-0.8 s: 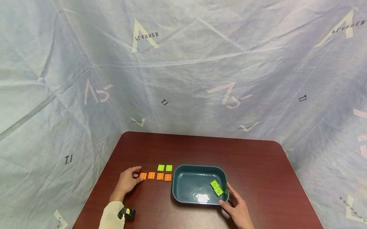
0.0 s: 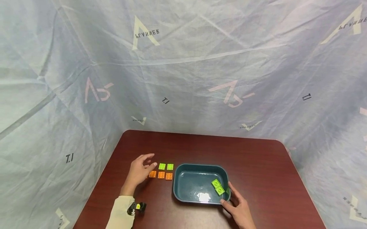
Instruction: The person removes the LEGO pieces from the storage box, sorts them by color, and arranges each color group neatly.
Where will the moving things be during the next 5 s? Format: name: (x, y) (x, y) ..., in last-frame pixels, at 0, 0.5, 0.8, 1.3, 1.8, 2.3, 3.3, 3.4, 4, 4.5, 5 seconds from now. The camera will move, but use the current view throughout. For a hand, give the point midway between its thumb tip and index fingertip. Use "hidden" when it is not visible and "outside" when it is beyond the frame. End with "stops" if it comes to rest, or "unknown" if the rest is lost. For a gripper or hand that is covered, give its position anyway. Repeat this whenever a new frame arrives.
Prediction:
left hand: (155, 160) (175, 160) (183, 160) (192, 164) (203, 173) (215, 179) (218, 186) (218, 186) (217, 187) (217, 186) (217, 182)

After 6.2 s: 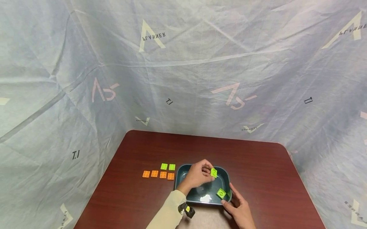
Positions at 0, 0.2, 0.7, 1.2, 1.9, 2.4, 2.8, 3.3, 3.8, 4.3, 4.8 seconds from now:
lime green LEGO brick: (214, 172) (212, 171) (204, 164) (197, 162) (180, 158) (172, 159) (163, 158) (158, 161) (157, 164) stops
left hand: (214, 175) (213, 173) (207, 166) (197, 163) (182, 160) (173, 159) (164, 159) (159, 162) (158, 165) stops

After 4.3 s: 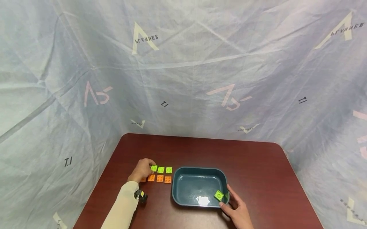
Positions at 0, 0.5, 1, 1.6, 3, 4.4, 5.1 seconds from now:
left hand: (154, 168) (154, 169) (155, 164) (167, 161) (206, 180) (222, 198) (222, 197)

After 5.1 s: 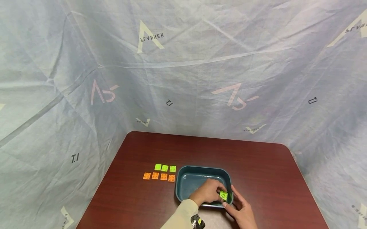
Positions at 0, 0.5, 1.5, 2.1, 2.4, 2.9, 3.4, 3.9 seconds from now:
lime green LEGO brick: (224, 195) (221, 190) (217, 181) (212, 176) (206, 173) (194, 168) (178, 163) (169, 160)
left hand: (226, 198) (225, 192) (220, 183) (214, 178) (209, 175) (195, 169) (179, 165) (169, 161)

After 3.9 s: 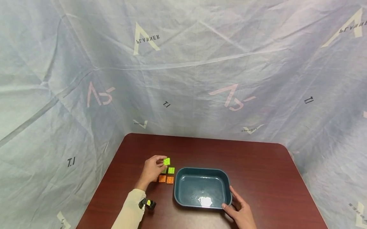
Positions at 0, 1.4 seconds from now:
lime green LEGO brick: (167, 162) (147, 168)
left hand: (167, 163) (147, 169)

